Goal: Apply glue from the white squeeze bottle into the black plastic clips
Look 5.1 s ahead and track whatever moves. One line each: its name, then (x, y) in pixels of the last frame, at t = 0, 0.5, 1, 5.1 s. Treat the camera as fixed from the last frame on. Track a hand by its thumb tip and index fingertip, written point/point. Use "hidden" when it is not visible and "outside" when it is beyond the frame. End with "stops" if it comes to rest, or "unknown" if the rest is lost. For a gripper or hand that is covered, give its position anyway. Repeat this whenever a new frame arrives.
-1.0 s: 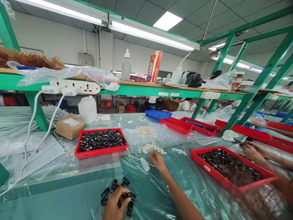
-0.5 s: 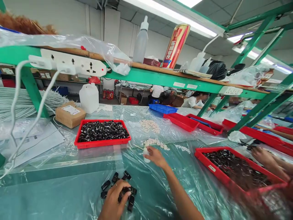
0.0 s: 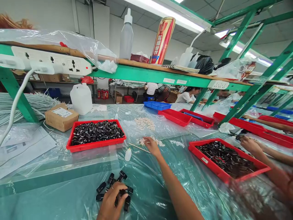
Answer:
black plastic clip: (124, 192) (124, 194) (127, 201) hidden
left hand: (127, 194)/(127, 191) (128, 196)/(129, 192) (128, 202)/(131, 198) unknown

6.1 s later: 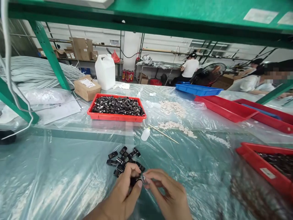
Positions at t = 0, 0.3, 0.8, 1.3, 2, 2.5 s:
black plastic clip: (136, 180) (137, 182) (138, 183) (138, 184) (138, 184) (140, 186)
small white insert: (143, 178) (143, 179) (144, 180) (145, 180) (144, 181) (146, 183)
left hand: (139, 183)/(137, 176) (142, 182)/(142, 173) (144, 182)/(143, 173) unknown
right hand: (147, 181)/(142, 180) (147, 184)/(143, 180) (148, 183)/(143, 180) (149, 184)/(145, 183) (150, 184)/(145, 185) (150, 186)/(148, 191)

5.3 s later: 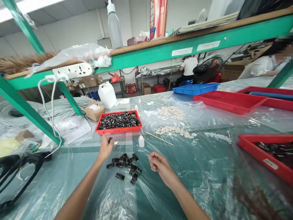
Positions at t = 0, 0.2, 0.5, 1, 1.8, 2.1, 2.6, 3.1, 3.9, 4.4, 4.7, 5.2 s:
white squeeze glue bottle: (141, 141) (141, 141) (141, 141) (141, 141) (142, 155) (140, 157) (142, 158) (144, 160) (142, 162) (144, 162) (144, 163) (150, 157)
black plastic clip: hidden hidden hidden hidden (126, 167) (125, 164) (125, 157) (123, 157) (124, 158) stops
right hand: (148, 154)/(152, 161) (148, 153)/(152, 162) (148, 154)/(152, 161) (144, 152)/(146, 150) (138, 158)/(143, 157) (136, 162)/(139, 158) (141, 162)/(139, 156) (141, 162)/(141, 157) (141, 164)/(139, 159) (143, 165)/(140, 160) (143, 165)/(140, 161) (149, 160)/(148, 154)

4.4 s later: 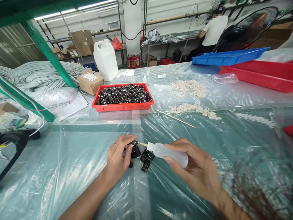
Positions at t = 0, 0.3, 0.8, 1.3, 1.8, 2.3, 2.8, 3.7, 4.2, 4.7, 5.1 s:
white squeeze glue bottle: (169, 154) (170, 154) (180, 146) (187, 139) (198, 153) (198, 162) (199, 162) (200, 168) (202, 171) (204, 174) (207, 177)
black plastic clip: (133, 143) (134, 143) (135, 145) (137, 148) (145, 155) (148, 159) (150, 161) (150, 163) stops
left hand: (130, 143)/(136, 140) (131, 143)/(136, 140) (134, 145)/(138, 142) (138, 150)/(141, 145) (145, 158)/(149, 154) (148, 161)/(152, 156) (149, 164)/(152, 158) stops
right hand: (164, 155)/(162, 150) (165, 155)/(163, 151) (179, 151)/(173, 139) (187, 141)/(178, 134) (190, 153)/(186, 145) (186, 158)/(184, 153) (187, 160)/(184, 155) (187, 166)/(186, 159) (187, 168)/(187, 160) unknown

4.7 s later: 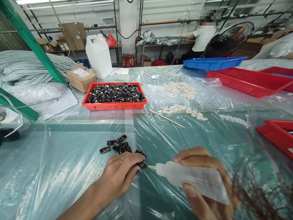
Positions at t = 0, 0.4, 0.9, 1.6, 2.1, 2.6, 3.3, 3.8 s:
white squeeze glue bottle: (194, 177) (196, 180) (195, 181) (196, 183) (198, 184) (198, 164) (195, 171) (189, 178)
left hand: (139, 165)/(143, 159) (140, 166)/(144, 160) (141, 168)/(144, 161) (142, 169)/(145, 162) (142, 168)/(144, 161) (139, 170)/(146, 168) (141, 163)/(141, 161) (142, 166)/(141, 164)

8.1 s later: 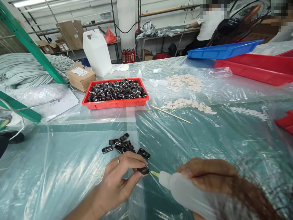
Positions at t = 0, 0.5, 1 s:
black plastic clip: (144, 171) (144, 168) (140, 162)
left hand: (144, 170)/(143, 168) (142, 169)/(142, 167) (140, 163)/(139, 160)

